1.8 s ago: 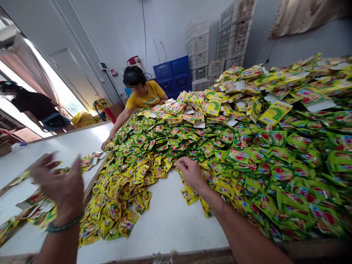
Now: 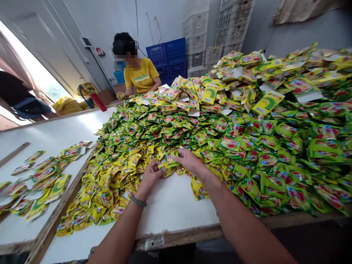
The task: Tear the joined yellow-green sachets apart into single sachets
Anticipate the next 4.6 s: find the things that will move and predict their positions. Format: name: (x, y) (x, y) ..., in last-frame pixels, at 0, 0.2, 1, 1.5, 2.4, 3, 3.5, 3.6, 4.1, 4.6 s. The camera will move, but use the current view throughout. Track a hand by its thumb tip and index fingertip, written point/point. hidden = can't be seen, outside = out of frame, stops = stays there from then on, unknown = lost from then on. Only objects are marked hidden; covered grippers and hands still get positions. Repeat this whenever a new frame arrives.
yellow-green carton: hidden hidden (170, 91) (149, 123) (159, 172) (157, 172) (160, 172) (157, 176) (28, 156) (74, 162)
bunch of yellow-green sachets: (168, 164) (164, 165) (174, 153) (173, 149) (170, 161) hidden hidden hidden hidden hidden
left hand: (169, 170)/(162, 167) (163, 165)/(162, 162) (167, 110)/(174, 92) (150, 126)/(148, 122) (158, 170)/(158, 163) (156, 168)/(157, 162) (156, 170)/(156, 167) (157, 171)/(156, 169) (60, 146)/(16, 149) (151, 152)/(151, 150)
right hand: (169, 156)/(172, 157) (166, 158)/(168, 159) (171, 153)/(171, 150) (176, 144)/(175, 145) (166, 159)/(168, 157) (166, 162)/(167, 164) (162, 163)/(162, 158) (158, 166)/(159, 160) (177, 150)/(177, 151) (179, 158)/(176, 155)

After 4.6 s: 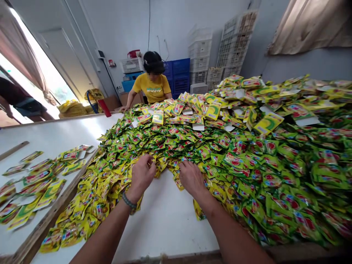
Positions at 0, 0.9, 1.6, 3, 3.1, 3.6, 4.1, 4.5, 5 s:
yellow-green carton: hidden hidden hidden (146, 119) (144, 119) (157, 180) (165, 169) (158, 177) (163, 192)
bunch of yellow-green sachets: hidden (172, 167) (168, 180) (169, 172) (169, 171) (166, 184) (173, 172) (173, 172) (173, 175)
left hand: (154, 162)/(155, 160) (158, 167)/(152, 165) (164, 177)/(163, 174) (144, 124)/(143, 117) (140, 122)/(141, 117) (159, 173)/(156, 160) (158, 173)/(158, 173) (159, 174)/(160, 170) (165, 182)/(167, 182)
right hand: (183, 171)/(179, 167) (176, 163)/(176, 161) (167, 174)/(168, 173) (167, 173)/(166, 170) (168, 172)/(167, 169) (163, 184)/(160, 180) (169, 170)/(169, 169) (170, 168)/(170, 168) (171, 175)/(174, 176)

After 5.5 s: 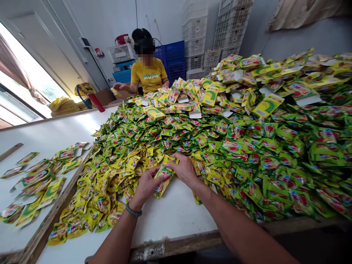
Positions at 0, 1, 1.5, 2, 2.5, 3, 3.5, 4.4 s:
yellow-green carton: (162, 183) (158, 183) (154, 190) (99, 177) (21, 158) stops
bunch of yellow-green sachets: hidden hidden hidden hidden (170, 153) (165, 158) (162, 164) (167, 162)
left hand: (168, 175)/(168, 170) (163, 175)/(163, 171) (161, 178)/(162, 176) unknown
right hand: (166, 161)/(169, 159) (163, 169)/(162, 172) (157, 175)/(156, 176) (173, 159)/(165, 152) (171, 155)/(174, 146) (169, 156)/(172, 148) (165, 166)/(164, 156) (165, 164)/(165, 161)

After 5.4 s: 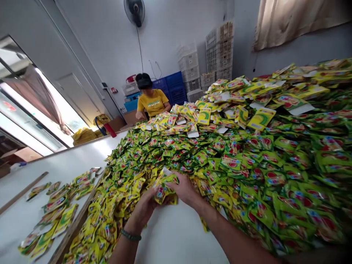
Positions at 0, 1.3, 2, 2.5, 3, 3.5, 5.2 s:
yellow-green carton: (162, 190) (161, 193) (161, 194) (161, 195) (41, 170) hidden hidden
left hand: (159, 187)/(165, 184) (157, 192)/(160, 185) (160, 190)/(163, 185) (162, 193)/(164, 188) (68, 166)/(61, 168) (111, 189)/(108, 184) (162, 194)/(161, 183)
right hand: (167, 182)/(167, 177) (169, 179)/(174, 179) (168, 180)/(170, 182) (163, 183)/(161, 187) (165, 181)/(166, 181) (170, 197)/(170, 202) (168, 181)/(171, 182)

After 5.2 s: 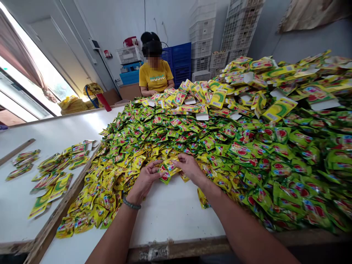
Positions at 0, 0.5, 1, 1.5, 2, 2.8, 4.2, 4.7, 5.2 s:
yellow-green carton: hidden hidden hidden (197, 103) (160, 172) (166, 179) hidden hidden hidden
bunch of yellow-green sachets: (168, 169) (168, 169) (183, 146) (200, 107) (169, 176) (176, 163) hidden hidden hidden
left hand: (165, 173)/(163, 162) (166, 168)/(163, 164) (164, 165)/(161, 161) (160, 163)/(162, 165) (159, 169)/(152, 151) (169, 171)/(168, 170) unknown
right hand: (172, 161)/(173, 162) (167, 163)/(171, 165) (180, 143)/(180, 143) (193, 102)/(196, 102) (168, 179)/(165, 178) (172, 162)/(176, 164) (176, 152)/(175, 158) (173, 156)/(173, 161) (166, 165)/(168, 164)

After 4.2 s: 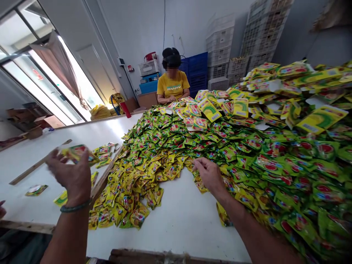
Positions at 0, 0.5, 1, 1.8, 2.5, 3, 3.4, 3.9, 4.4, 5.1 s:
yellow-green carton: hidden hidden hidden hidden hidden hidden hidden (170, 163) (173, 167) (179, 177)
bunch of yellow-green sachets: hidden hidden (185, 178) (187, 170) (186, 174) (186, 173) (200, 124) (180, 173) (186, 171) (195, 168)
yellow carton with barcode: hidden hidden hidden hidden hidden hidden hidden (163, 153) (150, 167) (150, 167)
right hand: (193, 161)/(192, 167) (190, 165)/(190, 170) (183, 173)/(185, 172) (188, 167)/(187, 166) (185, 169)/(187, 169) (182, 172)/(185, 170) (200, 116)/(201, 120) (174, 169)/(178, 165) unknown

